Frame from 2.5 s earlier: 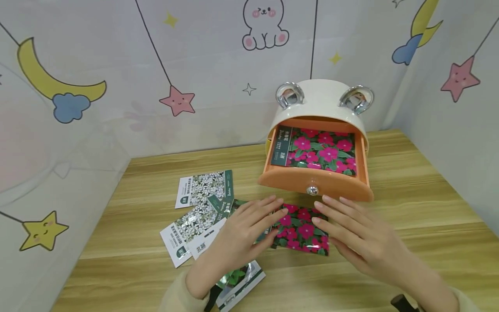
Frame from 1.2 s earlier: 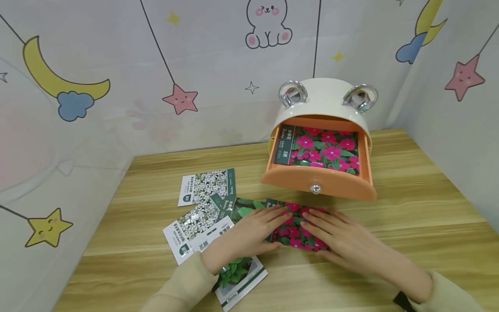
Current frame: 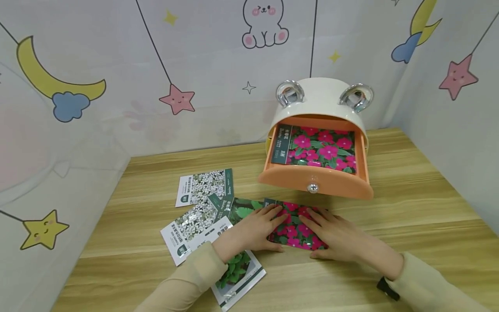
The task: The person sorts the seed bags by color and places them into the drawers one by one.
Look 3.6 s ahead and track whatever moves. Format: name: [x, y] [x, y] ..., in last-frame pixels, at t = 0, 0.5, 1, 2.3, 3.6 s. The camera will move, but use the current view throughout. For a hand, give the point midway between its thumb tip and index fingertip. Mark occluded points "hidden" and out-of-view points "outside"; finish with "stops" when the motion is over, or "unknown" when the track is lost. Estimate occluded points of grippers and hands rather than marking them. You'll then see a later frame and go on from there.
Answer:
pink flower seed bag: [296, 225] [295, 224] [296, 224] [302, 220] [314, 224]
right hand: [300, 234] [302, 233] [305, 234] [321, 227] [350, 231]

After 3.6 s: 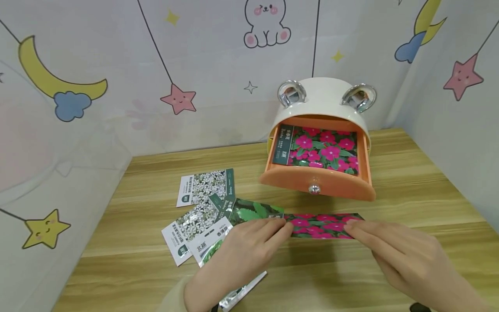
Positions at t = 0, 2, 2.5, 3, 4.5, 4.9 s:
pink flower seed bag: [315, 226] [323, 179] [320, 165] [320, 156] [320, 148] [319, 151]
left hand: [281, 227] [281, 187] [285, 173] [279, 157] [278, 151] [276, 151]
right hand: [352, 234] [376, 195] [363, 175] [358, 166] [345, 165] [346, 165]

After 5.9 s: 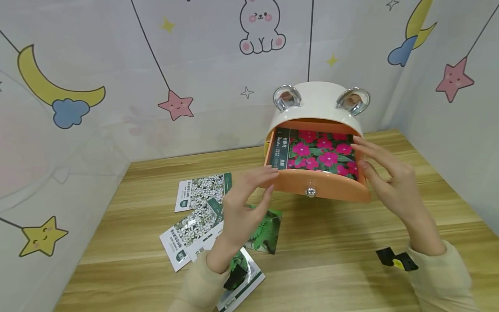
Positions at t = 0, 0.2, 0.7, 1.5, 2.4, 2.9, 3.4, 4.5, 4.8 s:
pink flower seed bag: [314, 153] [314, 153] [314, 153] [314, 153] [314, 153] [314, 153] [314, 153] [316, 143] [316, 138]
orange drawer with silver knob: [313, 171] [313, 171] [313, 171] [313, 171] [313, 172] [313, 173] [314, 174] [317, 162] [316, 158]
left hand: [271, 180] [278, 187] [299, 198] [309, 200] [311, 199] [311, 198] [311, 198] [314, 181] [314, 177]
right hand: [350, 156] [351, 153] [353, 146] [359, 132] [353, 118] [346, 113] stops

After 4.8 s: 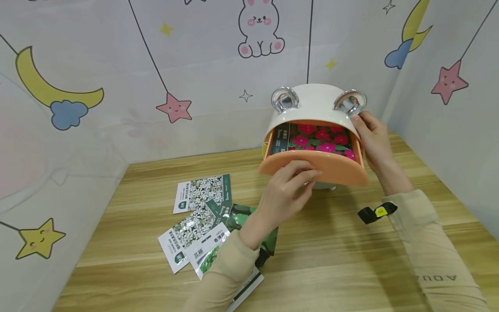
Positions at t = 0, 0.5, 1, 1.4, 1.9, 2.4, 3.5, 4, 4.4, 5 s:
pink flower seed bag: [313, 140] [313, 135] [313, 130] [313, 127] [313, 124] [313, 123] hidden hidden hidden hidden
orange drawer with silver knob: [313, 158] [313, 153] [313, 149] [313, 145] [313, 143] [313, 141] stops
left hand: [312, 178] [312, 171] [311, 161] [312, 157] [312, 152] [312, 150] [312, 146] [312, 144] [312, 144] [309, 147]

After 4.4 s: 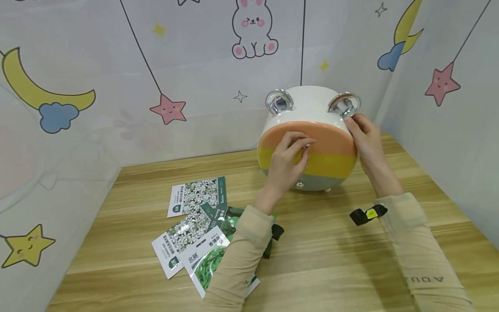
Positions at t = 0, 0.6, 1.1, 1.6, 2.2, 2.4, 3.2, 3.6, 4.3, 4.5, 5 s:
left hand: [306, 145] [304, 149] [299, 162] [299, 167] [300, 168] [300, 168] [300, 168] [300, 170] [300, 175] [299, 177] [299, 181]

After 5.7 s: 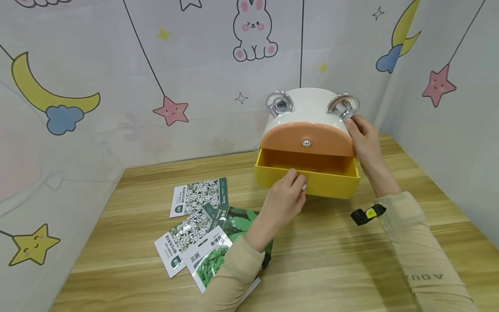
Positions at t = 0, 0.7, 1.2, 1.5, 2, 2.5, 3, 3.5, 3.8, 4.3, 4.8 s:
yellow drawer with silver knob: [307, 172] [308, 175] [307, 177] [307, 178] [307, 179] [307, 181] [307, 183] [307, 184] stops
left hand: [297, 187] [297, 192] [296, 196] [297, 198] [298, 201] [298, 205] [298, 207] [298, 212] [297, 213] [297, 217] [296, 219]

